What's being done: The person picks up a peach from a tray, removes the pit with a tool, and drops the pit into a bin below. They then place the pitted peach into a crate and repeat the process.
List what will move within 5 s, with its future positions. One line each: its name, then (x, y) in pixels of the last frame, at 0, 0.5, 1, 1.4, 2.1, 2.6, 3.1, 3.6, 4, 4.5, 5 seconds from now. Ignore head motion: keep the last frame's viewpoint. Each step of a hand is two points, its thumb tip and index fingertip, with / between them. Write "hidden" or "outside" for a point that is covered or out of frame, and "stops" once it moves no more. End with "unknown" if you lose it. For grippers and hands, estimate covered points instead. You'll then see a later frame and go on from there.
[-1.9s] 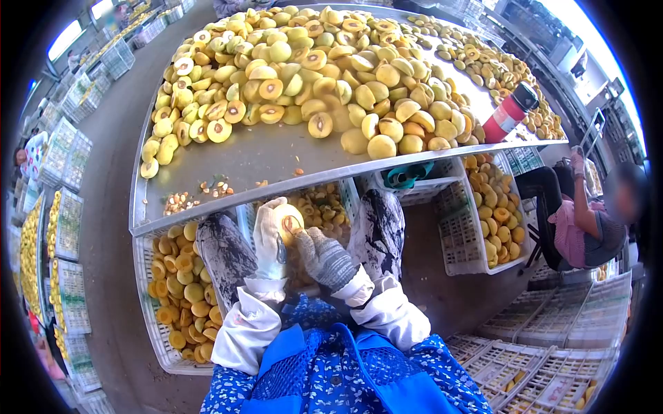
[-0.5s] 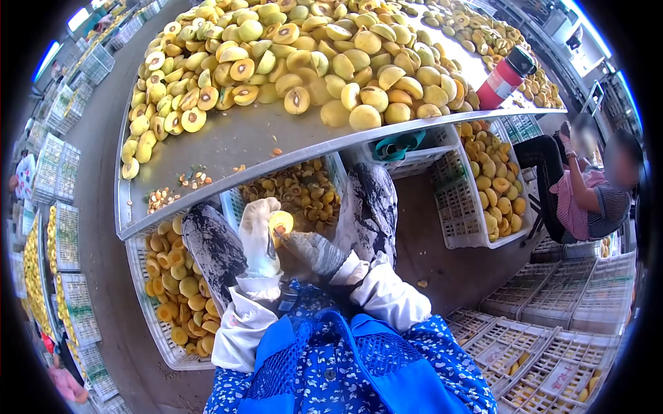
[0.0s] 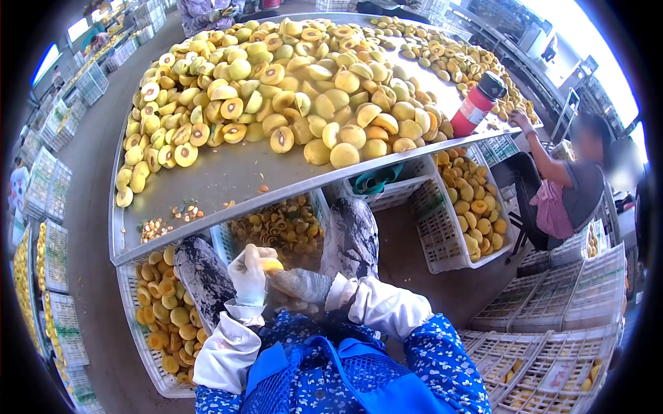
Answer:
metal pitting tool: (269, 275) (265, 275) (263, 293) (273, 256) (261, 261) (265, 243) (236, 239) (243, 248) (256, 260) (252, 266) (258, 274)
yellow peach half: (270, 265) (266, 262) (268, 281) hidden hidden hidden hidden hidden hidden hidden hidden
yellow peach half: (272, 75) (272, 75) (272, 75) (272, 75) (237, 102) (190, 163) (215, 231) (228, 241) (243, 252) (242, 256) (260, 262)
left hand: (250, 245)/(269, 253) (243, 247)/(265, 253) (242, 253)/(273, 270) (165, 276)/(167, 275) (247, 121)/(234, 103) (174, 165)/(204, 163) (199, 220)/(221, 215) (212, 230)/(227, 230) (233, 232)/(247, 242) (231, 241)/(242, 240) (244, 249)/(256, 248)
right hand: (278, 273)/(285, 297) (273, 278)/(272, 303) (272, 291)/(282, 318) (274, 259)/(276, 285) (264, 263)/(267, 278) (266, 249)/(268, 259) (250, 252)/(244, 242) (251, 263)/(248, 252) (259, 270)/(263, 264) (260, 275)/(257, 281) (268, 275)/(270, 299)

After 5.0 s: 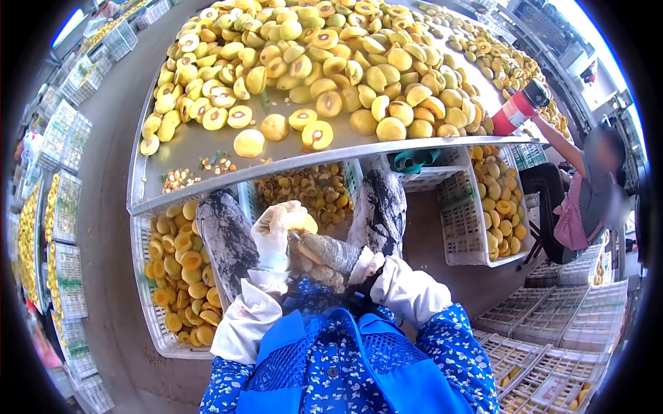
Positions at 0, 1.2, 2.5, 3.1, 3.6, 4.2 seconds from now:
metal pitting tool: (294, 236) (300, 229) (278, 213) (282, 222) (293, 232) (275, 236)
yellow peach half: (301, 223) (182, 226) hidden hidden hidden hidden
yellow peach half: (249, 143) (249, 143) (271, 201) (282, 209) (295, 217) (246, 225)
left hand: (283, 208)/(295, 208) (168, 212)/(165, 206) (249, 188)/(267, 182) (259, 192)/(267, 188) (276, 202)/(287, 200) (217, 211)/(239, 208)
right hand: (305, 238)/(302, 263) (295, 232)/(303, 237) (289, 230)/(283, 216) (293, 235)/(284, 231) (296, 238)/(294, 257) (294, 233)/(291, 258)

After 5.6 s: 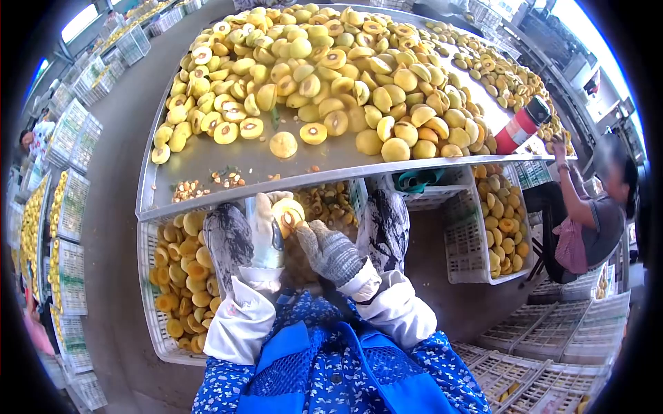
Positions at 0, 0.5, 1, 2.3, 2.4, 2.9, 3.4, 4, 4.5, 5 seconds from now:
metal pitting tool: (295, 225) (294, 233) (296, 241) (424, 210) (418, 212) (312, 234) (298, 243) (306, 248) (316, 250) (311, 258)
yellow peach half: (288, 215) (289, 223) (299, 228) hidden hidden hidden hidden hidden hidden hidden
yellow peach half: (283, 145) (283, 145) (283, 145) (277, 149) (265, 171) (293, 229) (295, 234) (300, 236) (316, 239) (310, 251)
left hand: (260, 193)/(284, 198) (266, 209)/(288, 211) (282, 212)/(298, 215) (272, 137)/(285, 136) (249, 154)/(276, 152) (268, 211)/(294, 208) (275, 221)/(290, 218) (283, 220)/(299, 223) (309, 220)/(320, 226) (314, 238)/(320, 244)
right hand: (302, 239)/(303, 233) (301, 248)/(298, 238) (312, 238)/(294, 240) (405, 227)/(400, 224) (406, 218)/(400, 221) (324, 248)/(320, 235) (307, 265)/(302, 244) (305, 262)/(303, 260) (327, 250)/(311, 263) (315, 262)/(320, 284)

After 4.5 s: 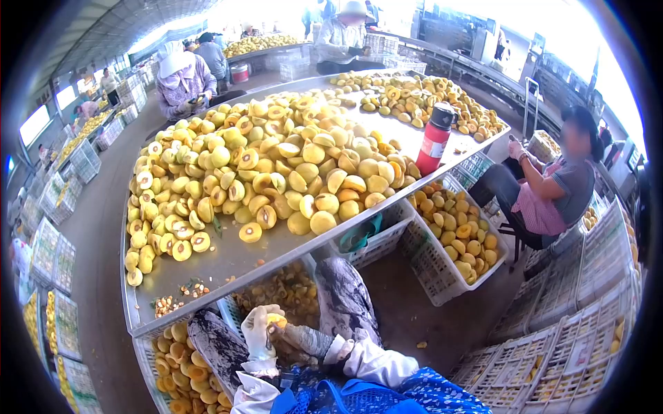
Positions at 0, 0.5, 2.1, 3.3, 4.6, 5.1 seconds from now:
metal pitting tool: (277, 329) (276, 336) (265, 334) (244, 307) (262, 337) (261, 345)
yellow peach half: (276, 321) (273, 332) (210, 344) hidden hidden hidden
yellow peach half: (200, 241) (200, 241) (200, 241) (234, 300) (261, 329) (262, 336)
left hand: (261, 307)/(273, 310) (270, 320)/(278, 323) (195, 332)/(202, 331) (220, 291)/(226, 286) (241, 315)/(259, 322) (251, 315)/(268, 331)
right hand: (285, 326)/(277, 340) (280, 339)/(292, 355) (269, 336)/(279, 354) (255, 318)/(251, 310) (275, 340)/(278, 356) (267, 343)/(278, 362)

